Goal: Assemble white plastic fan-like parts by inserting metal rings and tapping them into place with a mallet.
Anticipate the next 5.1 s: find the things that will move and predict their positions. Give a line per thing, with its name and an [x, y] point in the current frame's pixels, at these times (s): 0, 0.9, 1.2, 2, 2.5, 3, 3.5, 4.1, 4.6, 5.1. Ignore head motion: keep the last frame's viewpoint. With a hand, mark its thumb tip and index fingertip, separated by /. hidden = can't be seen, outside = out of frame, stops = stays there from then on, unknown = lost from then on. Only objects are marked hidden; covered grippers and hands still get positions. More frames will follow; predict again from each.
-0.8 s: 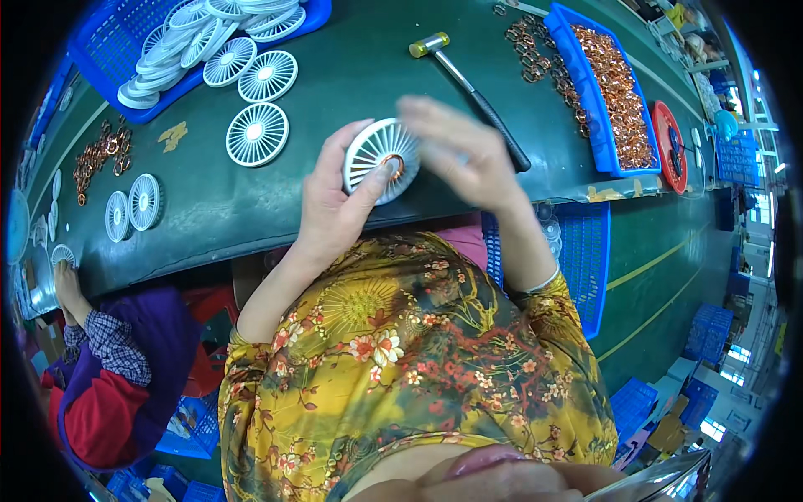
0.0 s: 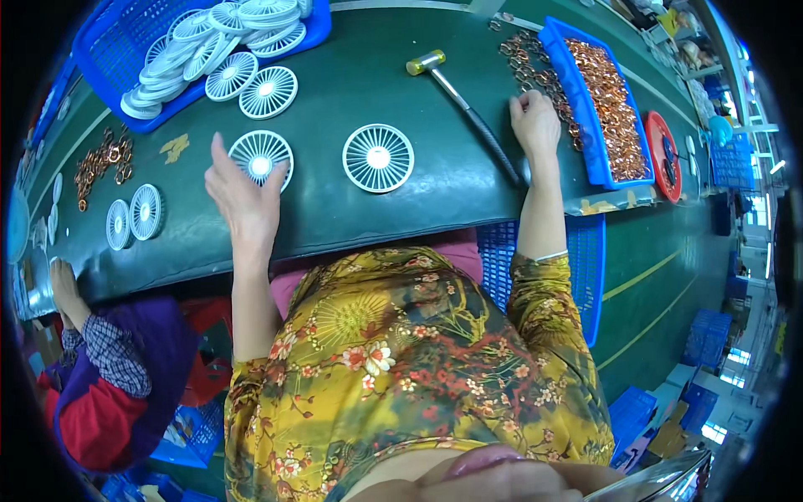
white round fan grille: [260, 163] [352, 163] [350, 163] [361, 177] [305, 170] [260, 166] stops
white round fan grille: [267, 92] [267, 92] [267, 92] [267, 92] [267, 92] [267, 92] [312, 95] [360, 134] [359, 134] [329, 159]
copper metal ring: hidden hidden hidden hidden hidden [506, 92] [443, 114] [389, 149] [367, 133] [338, 164]
left hand: [278, 163]/[220, 137] [341, 160]/[341, 151] [351, 179]/[335, 167] [362, 185]/[347, 147] [312, 176]/[290, 147] [300, 104]/[263, 82] [334, 107]/[300, 70] [323, 106]/[337, 119] [352, 152]/[339, 144] [325, 160]/[311, 130]
right hand: [513, 99]/[526, 101] [372, 182]/[376, 173] [371, 177]/[371, 167] [380, 181]/[378, 157] [462, 101]/[466, 81] [500, 92]/[506, 95] [443, 128]/[447, 120] [388, 162]/[395, 152] [365, 142]/[380, 131] [416, 130]/[406, 107]

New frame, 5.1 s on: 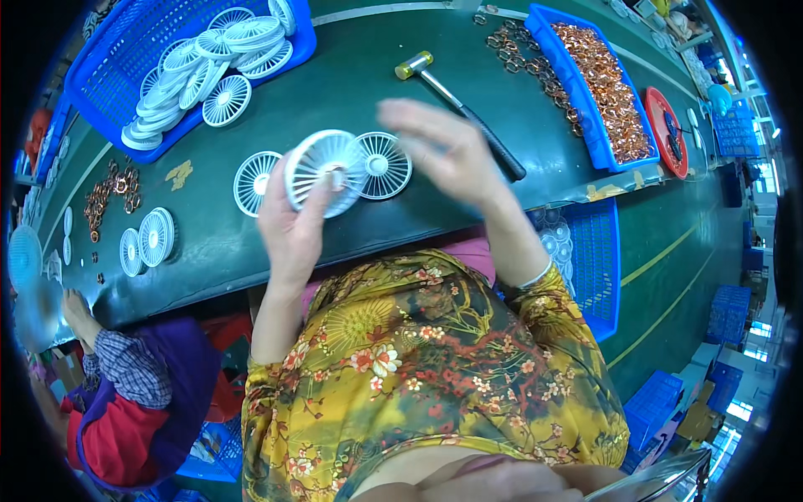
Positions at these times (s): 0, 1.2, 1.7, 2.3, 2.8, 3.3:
white round fan grille: [326, 173] [289, 163] stops
white round fan grille: [227, 100] [228, 102] [308, 165] [325, 173] [341, 211] [348, 233]
copper metal ring: hidden [466, 92] [369, 172] [345, 169] hidden hidden
left hand: [322, 175]/[306, 147] [231, 103]/[221, 124] [281, 162]/[292, 146] [333, 196]/[311, 161] [334, 206]/[332, 171] [343, 215]/[346, 185]
right hand: [408, 135]/[397, 113] [461, 98]/[465, 96] [371, 188]/[378, 176] [342, 181]/[348, 162] [345, 229]/[346, 202] [353, 244]/[354, 224]

